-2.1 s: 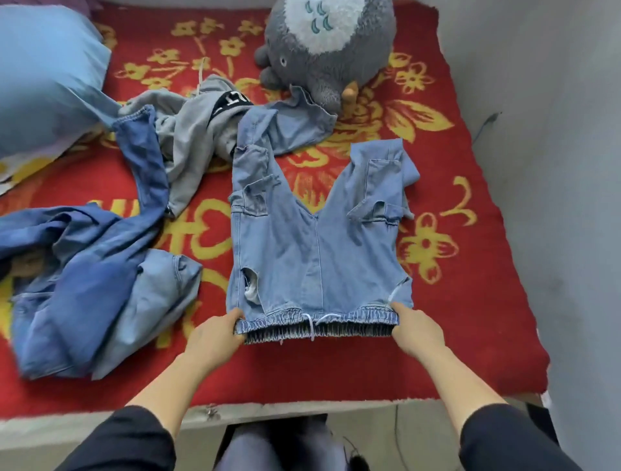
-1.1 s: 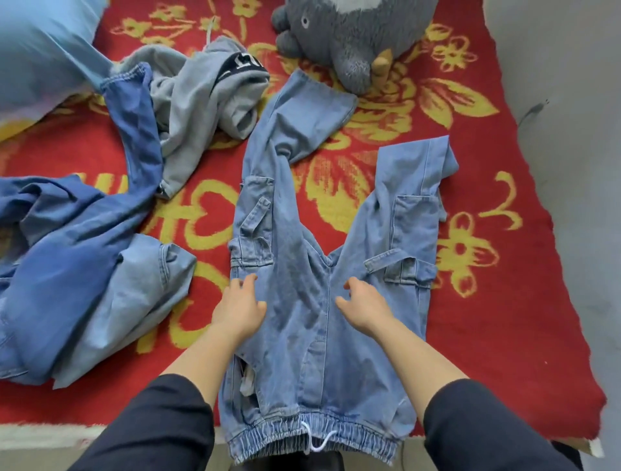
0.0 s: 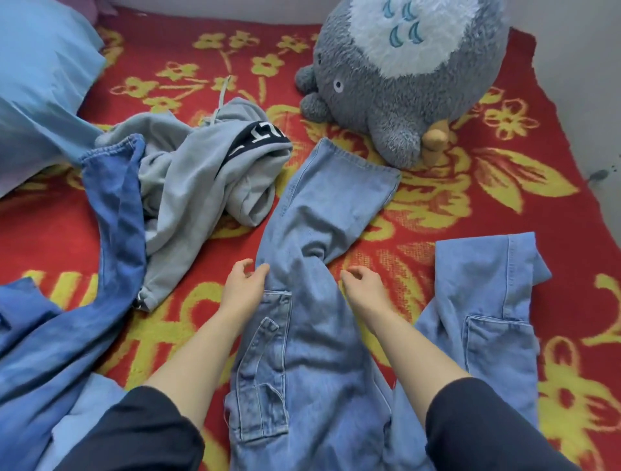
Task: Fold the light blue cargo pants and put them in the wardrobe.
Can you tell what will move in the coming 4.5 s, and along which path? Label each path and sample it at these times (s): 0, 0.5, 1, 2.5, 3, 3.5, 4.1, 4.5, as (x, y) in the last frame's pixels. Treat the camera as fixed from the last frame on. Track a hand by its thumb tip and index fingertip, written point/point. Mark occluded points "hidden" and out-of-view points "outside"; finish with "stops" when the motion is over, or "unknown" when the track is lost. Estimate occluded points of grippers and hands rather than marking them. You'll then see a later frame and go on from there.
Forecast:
light blue cargo pants: (325, 374) (323, 329) (325, 314) (419, 456) (463, 420) (462, 402) (430, 393) (403, 450)
left hand: (266, 264)/(254, 258) (304, 250)/(298, 260) (278, 227)/(266, 217) (422, 372)/(423, 373) (514, 298)/(498, 338) (495, 296)/(494, 309) (432, 385)/(416, 343) outside
right hand: (342, 271)/(345, 268) (353, 183)/(351, 183) (352, 198)/(365, 190) (568, 398)/(563, 392) (561, 362)/(559, 352) (553, 281)/(563, 288) (530, 375)/(539, 360) outside

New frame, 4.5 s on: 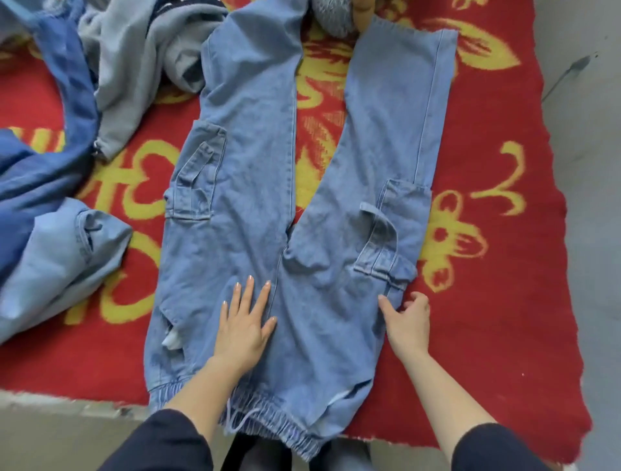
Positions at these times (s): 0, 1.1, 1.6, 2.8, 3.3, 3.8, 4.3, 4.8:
light blue cargo pants: (296, 262) (270, 301) (286, 324) (245, 334) (230, 293) (229, 266) (265, 218) (256, 178)
left hand: (274, 313)/(262, 279) (134, 433)/(155, 418) (194, 469)/(186, 461) (226, 443)/(229, 445) (185, 452)/(189, 434) (188, 308)/(175, 285) (232, 187)/(225, 162) (232, 157)/(235, 164)
right hand: (379, 297)/(406, 296) outside/(336, 453) (345, 462)/(351, 451) (293, 282)/(302, 253) (241, 360)/(246, 333) (254, 263)/(269, 241) (313, 164)/(323, 171) (305, 40)/(297, 38)

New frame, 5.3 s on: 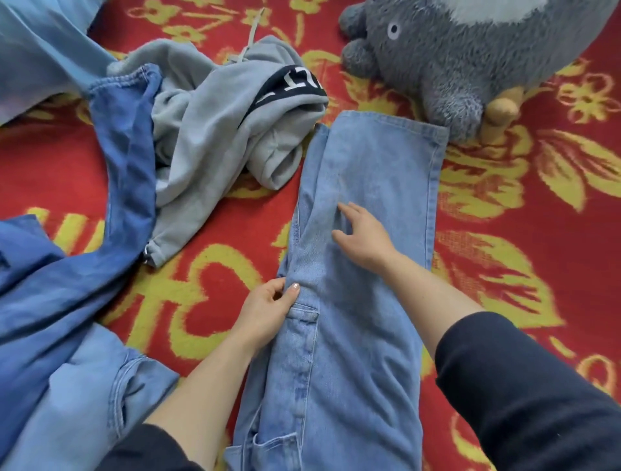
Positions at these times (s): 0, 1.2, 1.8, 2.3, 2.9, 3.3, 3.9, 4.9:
light blue cargo pants: (354, 306) outside outside outside (356, 402) (349, 370) (350, 376) outside
left hand: (299, 283)/(310, 288) outside outside outside (294, 226)/(312, 222) (291, 392)/(270, 378) outside outside
right hand: (336, 232)/(341, 203) outside outside outside (425, 292)/(429, 264) (426, 395)/(430, 405) outside outside

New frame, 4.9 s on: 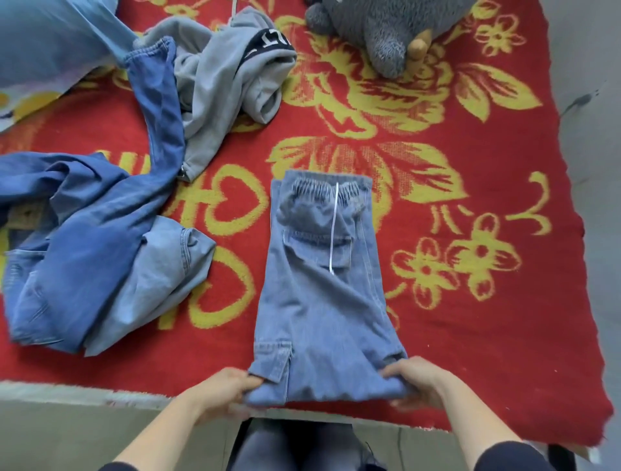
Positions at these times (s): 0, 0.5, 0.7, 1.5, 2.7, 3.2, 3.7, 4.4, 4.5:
light blue cargo pants: (325, 296) (333, 252) (331, 227) (326, 222) (316, 287) outside outside hidden hidden
left hand: (267, 388)/(263, 396) (264, 212)/(259, 222) (277, 177)/(267, 177) (312, 191)/(301, 154) (296, 281)/(303, 254) (253, 447)/(246, 412) outside outside outside
right hand: (380, 382)/(383, 381) (403, 226)/(403, 236) (380, 201)/(387, 198) (356, 202)/(370, 178) (340, 262)/(332, 225) (324, 406)/(310, 394) outside outside outside

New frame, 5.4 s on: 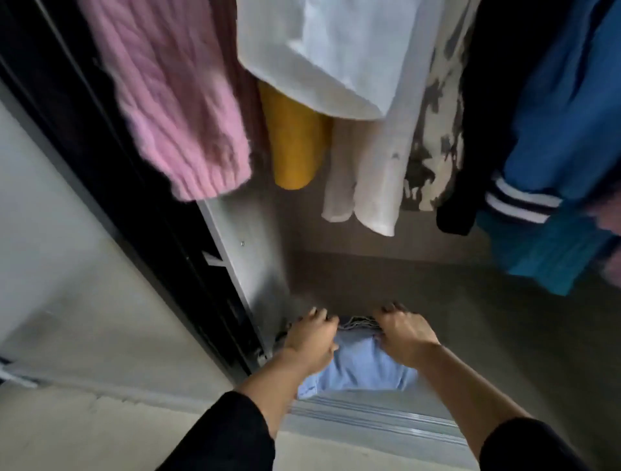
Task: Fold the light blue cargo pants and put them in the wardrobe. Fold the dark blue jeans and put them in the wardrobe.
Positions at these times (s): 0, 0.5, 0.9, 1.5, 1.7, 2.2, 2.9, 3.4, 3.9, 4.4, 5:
light blue cargo pants: (354, 359) (338, 334) (335, 310) (332, 286) (332, 286) (332, 286) hidden hidden hidden hidden hidden
left hand: (336, 341)/(330, 324) (316, 355)/(326, 344) (316, 334)/(320, 329) (321, 327)/(318, 300) (334, 333)/(333, 312) (539, 390)/(531, 383) unknown
right hand: (378, 331)/(371, 312) (364, 361)/(363, 344) (355, 339)/(362, 326) (345, 336)/(355, 308) (357, 345)/(368, 318) outside unknown

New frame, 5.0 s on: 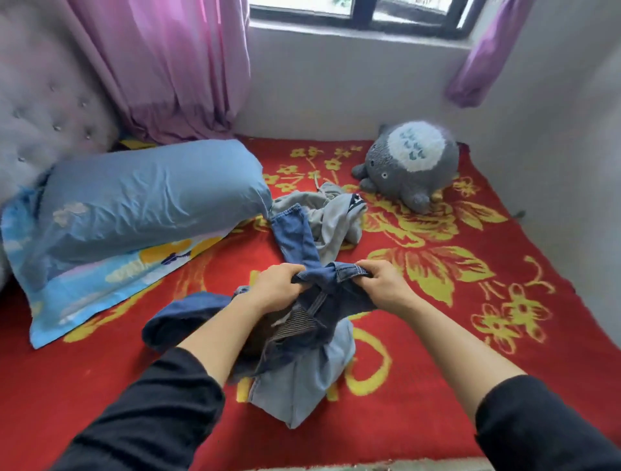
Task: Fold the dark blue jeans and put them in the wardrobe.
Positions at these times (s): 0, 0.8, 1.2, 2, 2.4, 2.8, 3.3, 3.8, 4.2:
dark blue jeans: (310, 301) (539, 259) (537, 287) (557, 270) (620, 238) (547, 306) (562, 163) (487, 268) (484, 306)
left hand: (312, 282)/(308, 281) outside (529, 213)/(540, 208) (559, 225)/(560, 228) (607, 164)/(607, 167) (509, 316)/(514, 320) (586, 94)/(600, 75) (480, 302)/(479, 294) (483, 394)/(490, 383)
right hand: (353, 277)/(346, 283) outside outside outside outside outside outside (593, 290)/(580, 286) (597, 356)/(588, 356)

